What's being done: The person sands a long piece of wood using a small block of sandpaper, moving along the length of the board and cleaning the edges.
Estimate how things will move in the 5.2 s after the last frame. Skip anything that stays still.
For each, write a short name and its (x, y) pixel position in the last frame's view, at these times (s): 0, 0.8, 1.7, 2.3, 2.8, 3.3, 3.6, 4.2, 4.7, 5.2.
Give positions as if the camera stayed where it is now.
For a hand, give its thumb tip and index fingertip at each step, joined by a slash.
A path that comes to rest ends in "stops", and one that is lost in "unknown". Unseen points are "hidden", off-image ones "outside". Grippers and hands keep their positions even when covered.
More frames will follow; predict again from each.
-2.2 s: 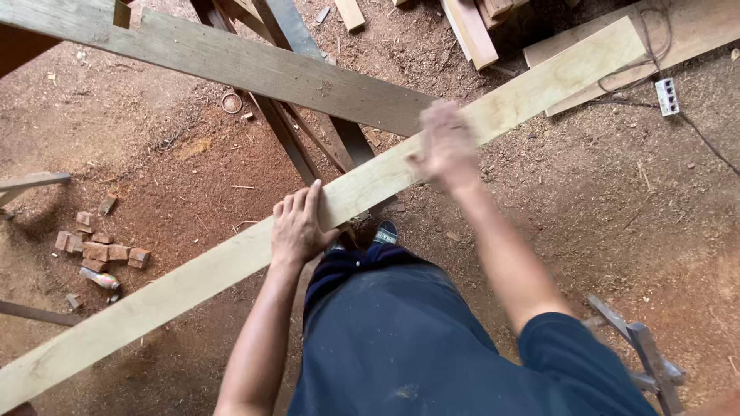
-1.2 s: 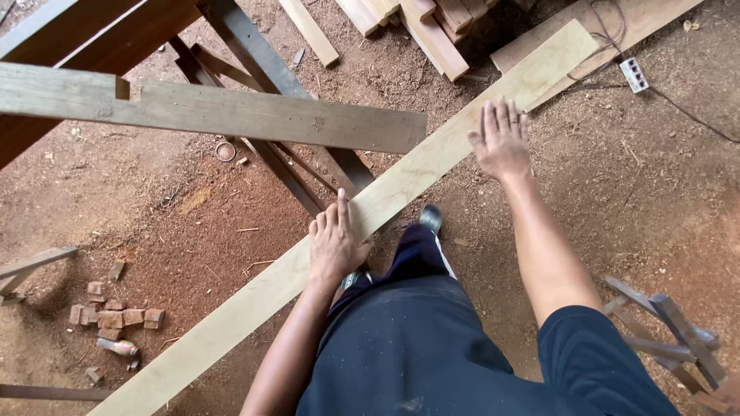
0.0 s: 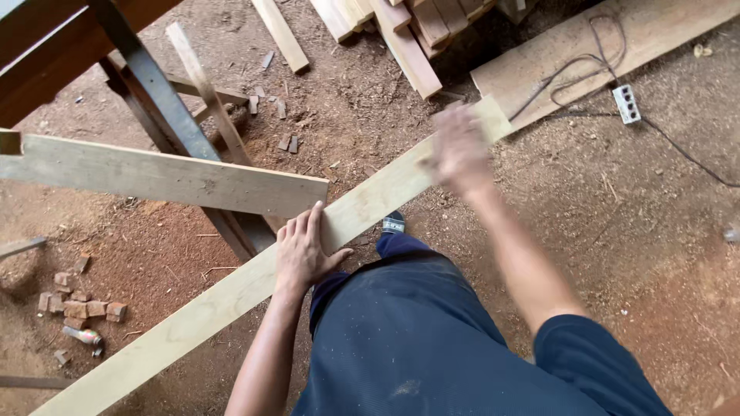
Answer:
long pale wooden board: (225, 300) (229, 302) (239, 309) (209, 319) stops
small brown sandpaper block: hidden (424, 176) (422, 160) (396, 192) (405, 170) (402, 171) (400, 190) (395, 202) (392, 189) (390, 179)
left hand: (348, 255)/(315, 201) (359, 242)/(329, 195) (367, 237)/(335, 195) (317, 160)/(359, 188) (319, 165)/(381, 179) (332, 171)/(379, 181) (345, 176)/(378, 183) (290, 166)/(382, 145) (298, 159)/(390, 125) (317, 170)/(326, 183)
right hand: (417, 163)/(440, 121) (403, 218)/(407, 182) (409, 190)/(418, 140) (401, 208)/(396, 176) (386, 202)/(384, 188) (383, 207)/(380, 199) (379, 206)/(381, 200) (396, 191)/(394, 193) (364, 213)/(362, 191) (373, 222)/(375, 198)

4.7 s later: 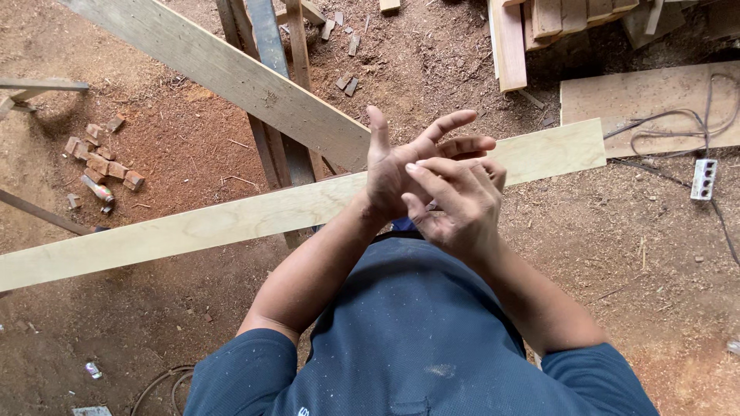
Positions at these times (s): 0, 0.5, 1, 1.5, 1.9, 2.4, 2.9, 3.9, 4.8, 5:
long pale wooden board: (210, 225) (210, 225) (244, 222) (253, 224) (256, 223) (250, 224) (240, 178) (111, 230) (135, 213) (126, 199)
small brown sandpaper block: (441, 178) (441, 167) (542, 148) (551, 143) (578, 141) (526, 139) (477, 183) (231, 182) (313, 168) (305, 153)
left hand: (363, 110)/(472, 113) (373, 128)/(375, 144) (388, 217)/(374, 157) (384, 216)/(372, 164) (386, 217)/(374, 165) (390, 218)/(380, 166) (314, 220)/(308, 160) (217, 232)/(171, 175) (204, 190)/(198, 162) (194, 165)/(197, 161)
right hand: (406, 192)/(415, 170) (405, 202)/(417, 179) (491, 156)/(544, 114) (504, 159)/(553, 115) (527, 158)/(578, 116) (480, 154)/(524, 116) (453, 209)/(450, 183) (229, 216)/(232, 177) (306, 164)/(295, 145) (298, 155)/(292, 138)

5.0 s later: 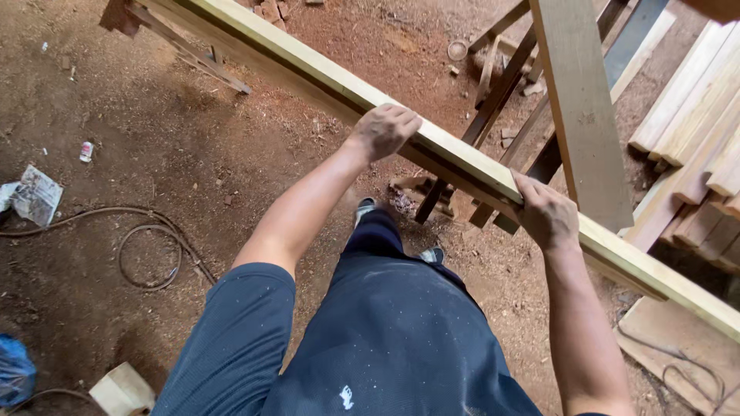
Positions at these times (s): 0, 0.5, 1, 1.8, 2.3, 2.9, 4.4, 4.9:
long pale wooden board: (387, 113) (388, 105) (375, 128) (373, 132) (374, 134) (354, 128) (332, 110) (321, 103)
small brown sandpaper block: (517, 196) (579, 234) (587, 209) (574, 230) (585, 234) (567, 206) (501, 194) (462, 170)
left hand: (414, 124)/(415, 122) (460, 148)/(468, 145) (450, 152)/(477, 154) (448, 158)/(477, 159) (447, 167)/(461, 164) (413, 140)/(407, 142) (392, 135)/(382, 140) (393, 136)/(385, 139)
right hand: (510, 193)/(518, 177) (559, 232)/(568, 223) (574, 213)/(588, 212) (557, 230)/(568, 221) (576, 236)/(577, 229) (583, 206)/(583, 209) (483, 182)/(500, 177) (447, 166)/(446, 165)

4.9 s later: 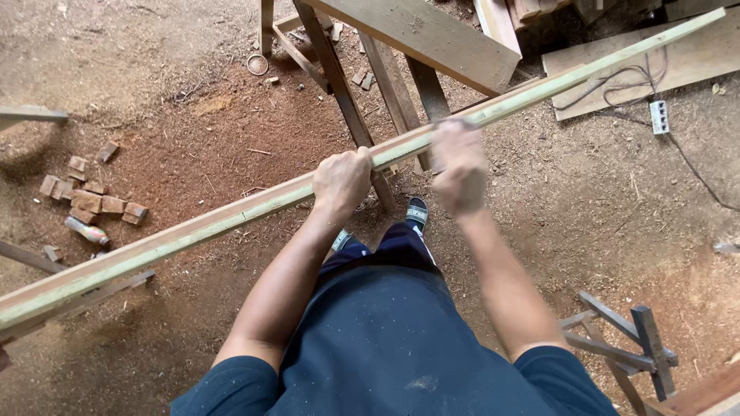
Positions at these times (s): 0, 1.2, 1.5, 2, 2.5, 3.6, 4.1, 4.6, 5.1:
long pale wooden board: (283, 196) (289, 200) (291, 201) (306, 198) (334, 183) (374, 176) stops
small brown sandpaper block: (456, 128) (465, 131) (416, 149) (434, 142) (461, 129) (502, 124) (542, 107) (546, 102) (569, 89)
left hand: (363, 159)/(358, 167) (368, 162)/(361, 172) (373, 164)/(365, 171) (382, 166)/(368, 176) (381, 171)/(362, 176) (435, 142)/(436, 146) (427, 143)/(429, 148) (430, 142)/(425, 149) (428, 156)/(423, 155)
right hand: (444, 138)/(435, 137) (459, 134)/(444, 133) (420, 158)/(407, 158) (445, 146)/(436, 147) (466, 133)/(457, 133) (515, 131)/(500, 133) (550, 109)/(537, 104) (558, 105)/(542, 109) (589, 97)/(564, 112)

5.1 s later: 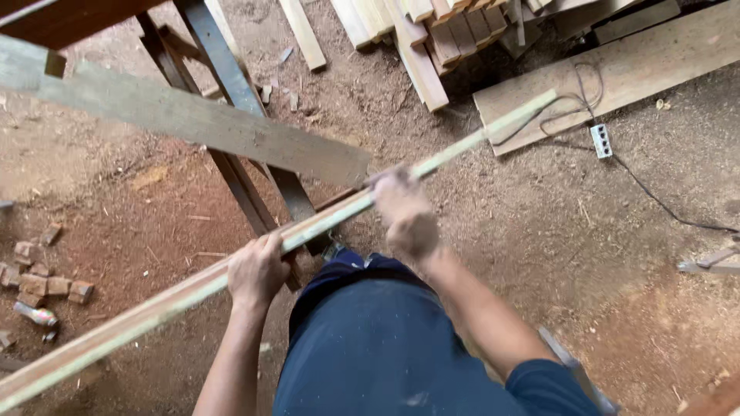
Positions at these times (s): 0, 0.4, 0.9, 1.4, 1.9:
long pale wooden board: (220, 281) (234, 279) (289, 248) (297, 243) (296, 250)
small brown sandpaper block: (385, 180) (523, 151) (500, 155) (511, 123) (522, 118)
left hand: (282, 247)/(277, 246) (294, 255)/(283, 247) (448, 177)/(430, 162) (439, 165)/(427, 171) (433, 160)/(429, 168)
right hand: (397, 192)/(393, 199) (531, 162)/(520, 149) (509, 156)/(509, 157) (497, 131)/(491, 127) (508, 134)/(501, 128)

